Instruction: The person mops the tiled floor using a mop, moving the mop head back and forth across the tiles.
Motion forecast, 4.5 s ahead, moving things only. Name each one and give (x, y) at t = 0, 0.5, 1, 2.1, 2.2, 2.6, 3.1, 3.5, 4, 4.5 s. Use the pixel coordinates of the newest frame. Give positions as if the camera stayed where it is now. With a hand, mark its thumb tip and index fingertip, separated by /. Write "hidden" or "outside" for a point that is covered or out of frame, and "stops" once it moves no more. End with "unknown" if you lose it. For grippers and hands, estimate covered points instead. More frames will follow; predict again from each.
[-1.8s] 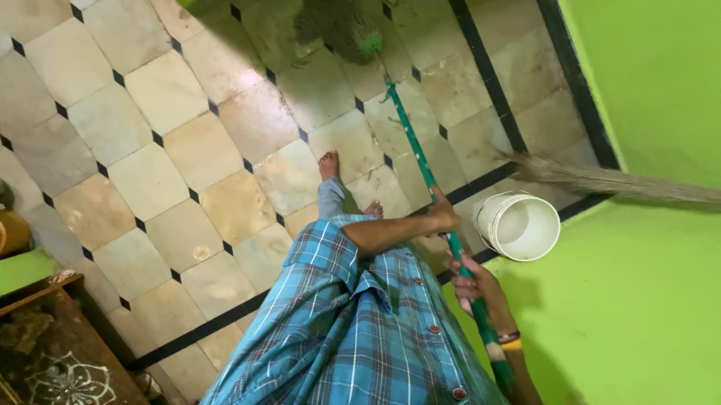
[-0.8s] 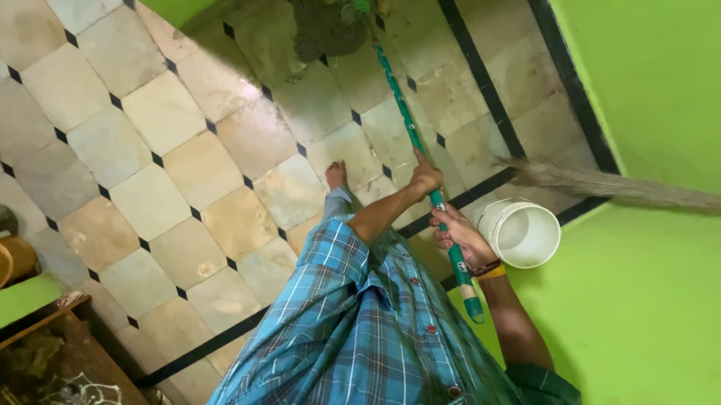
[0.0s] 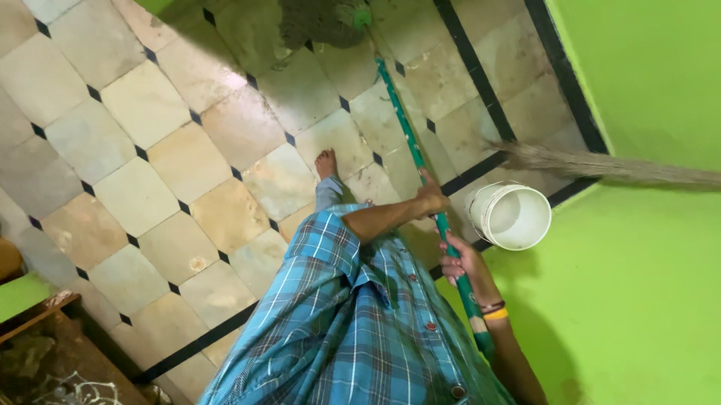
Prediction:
green-handled string mop: (410, 137) (402, 130) (366, 62) (218, 69) (208, 77) (202, 81) (186, 73) (192, 98) (202, 96) (207, 60)
left hand: (445, 202)/(415, 168) (436, 179)/(405, 151) (386, 67)/(392, 65) (194, 101)/(161, 97) (188, 100)/(157, 98) (179, 109)/(169, 98) (170, 112)/(171, 101) (172, 131)/(180, 120) (180, 121)/(192, 110) (192, 73)/(205, 69)
right hand: (450, 235)/(440, 235) (437, 214)/(430, 213) (393, 103)/(380, 113) (147, 139)/(111, 120) (140, 147)/(99, 131) (115, 155)/(65, 134) (76, 156)/(22, 124) (100, 185)/(55, 165) (130, 183)/(90, 166) (150, 128)/(79, 115)

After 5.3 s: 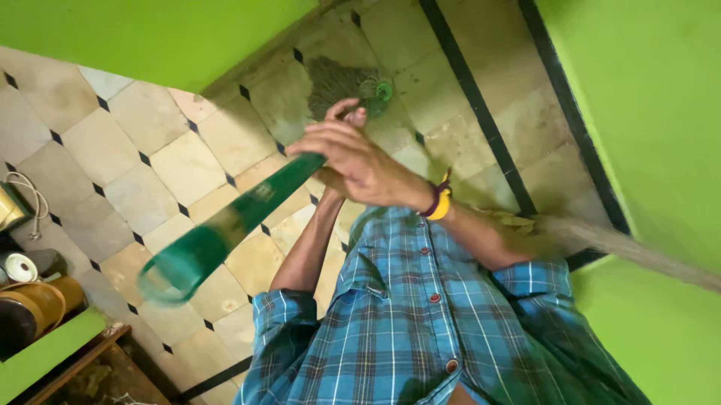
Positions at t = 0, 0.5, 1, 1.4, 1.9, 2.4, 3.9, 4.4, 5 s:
green-handled string mop: (332, 137) (437, 118) (440, 141) (438, 144) (437, 136) (431, 130) (439, 102) (436, 96) (439, 94)
left hand: (352, 126)/(351, 110) (452, 112)/(445, 93) (451, 150)/(455, 164) (452, 159)/(455, 173) (449, 150)/(453, 165) (442, 143)/(444, 155) (451, 117)/(442, 128) (451, 118)/(443, 125) (452, 119)/(448, 114)
right hand: (310, 173)/(293, 154) (466, 128)/(447, 133) (462, 194)/(456, 191) (452, 195)/(450, 201) (447, 186)/(445, 194) (450, 183)/(444, 193) (457, 151)/(453, 163) (455, 147)/(452, 160) (464, 143)/(457, 156)

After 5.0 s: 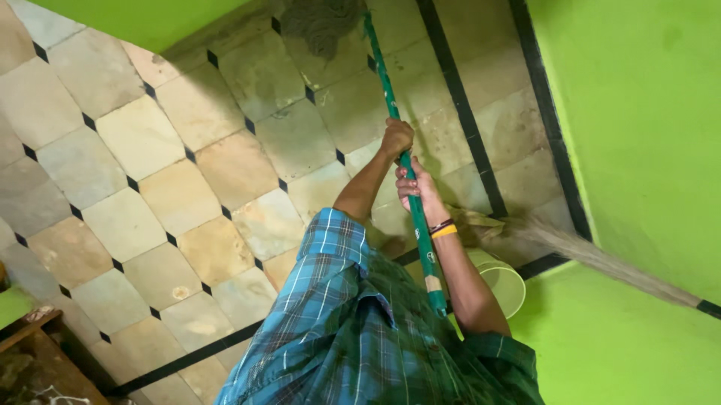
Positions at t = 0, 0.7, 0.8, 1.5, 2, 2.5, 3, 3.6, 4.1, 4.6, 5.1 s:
green-handled string mop: (392, 107) (406, 134) (405, 138) (403, 149) (399, 131) (400, 121) (398, 111) (398, 116) (404, 129) (406, 145) (405, 153)
left hand: (406, 132)/(402, 127) (427, 164)/(418, 165) (425, 174)/(423, 171) (427, 187)/(410, 170) (422, 177)/(399, 161) (418, 158)/(406, 147) (411, 134)/(398, 141) (413, 166)/(412, 155) (417, 188)/(402, 156) (423, 201)/(412, 172) (422, 213)/(414, 184)
right hand: (414, 156)/(407, 168) (425, 196)/(418, 200) (424, 200)/(417, 206) (423, 218)/(413, 221) (416, 202)/(406, 205) (415, 189)/(408, 196) (409, 174)/(402, 177) (413, 187)/(409, 196) (417, 202)/(408, 204) (421, 220)/(409, 219) (423, 224)/(418, 236)

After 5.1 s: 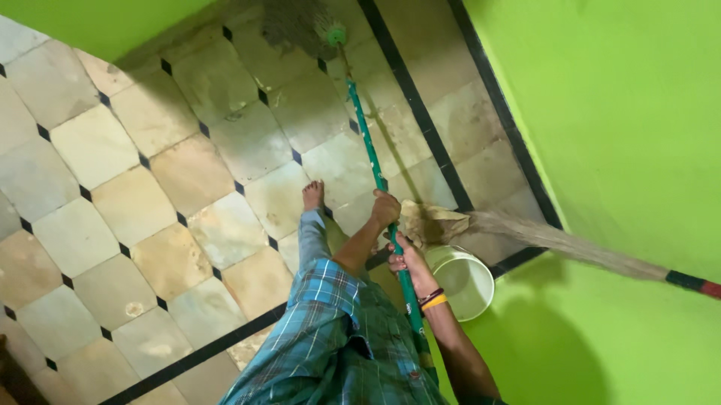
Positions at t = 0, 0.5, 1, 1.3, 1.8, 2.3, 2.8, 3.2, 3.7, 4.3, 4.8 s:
green-handled string mop: (375, 164) (372, 162) (370, 145) (362, 136) (355, 107) (354, 87) (351, 89) (361, 101) (375, 124) (385, 146) (393, 158)
left hand: (397, 222)/(387, 194) (398, 210)/(386, 195) (396, 186)/(373, 181) (388, 179)/(364, 166) (371, 133)/(363, 142) (367, 113)/(360, 119) (370, 130)/(347, 121) (387, 150)/(358, 129) (401, 178)/(370, 152) (411, 201)/(381, 174) (422, 212)/(389, 186)
right hand: (398, 233)/(394, 246) (397, 228)/(394, 238) (391, 213)/(384, 217) (380, 199)/(373, 204) (369, 168)/(367, 180) (368, 146)/(366, 156) (366, 151)/(363, 166) (379, 162)/(378, 173) (396, 192)/(395, 201) (407, 218)/(404, 223) (415, 232)/(410, 237)

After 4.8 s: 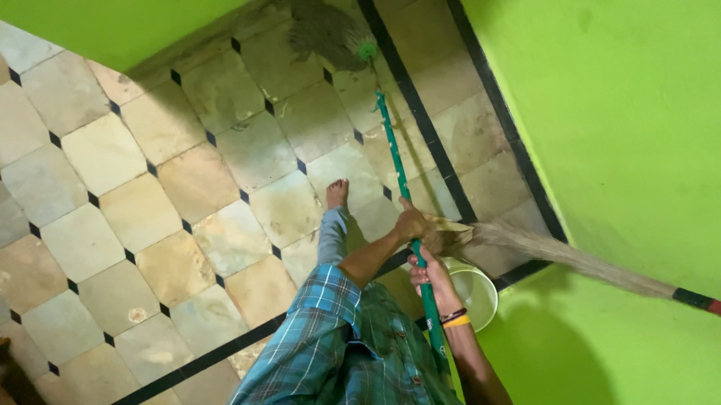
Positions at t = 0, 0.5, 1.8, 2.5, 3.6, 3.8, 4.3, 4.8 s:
green-handled string mop: (400, 171) (405, 177) (391, 129) (382, 102) (373, 78) (370, 74) (368, 76) (378, 96)
left hand: (428, 224)/(395, 198) (435, 230)/(398, 207) (407, 171)/(385, 162) (399, 148)/(376, 136) (386, 121)/(365, 104) (381, 116)/(361, 100) (383, 118)/(360, 100) (392, 141)/(369, 121)
right hand: (421, 247)/(416, 251) (426, 257)/(420, 260) (403, 199)/(403, 208) (394, 171)/(393, 179) (382, 141)/(376, 153) (377, 136)/(371, 148) (377, 137)/(374, 149) (390, 161)/(383, 173)

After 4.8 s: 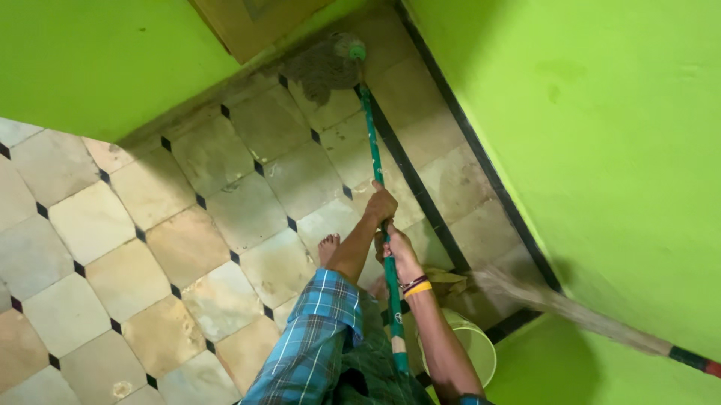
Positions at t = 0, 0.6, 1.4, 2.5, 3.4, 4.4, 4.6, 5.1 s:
green-handled string mop: (376, 161) (384, 185) (390, 201) (389, 210) (388, 195) (386, 177) (384, 169) (381, 156)
left hand: (390, 201)/(368, 182) (402, 233)/(376, 207) (412, 257)/(385, 225) (413, 271)/(396, 234) (411, 244)/(383, 219) (408, 224)/(381, 202) (407, 223)/(381, 194) (401, 209)/(381, 179)
right hand: (389, 222)/(382, 235) (399, 251)/(392, 258) (406, 274)/(405, 281) (412, 280)/(407, 293) (408, 263)/(406, 270) (404, 243)/(401, 250) (403, 237)/(398, 244) (396, 224)/(392, 232)

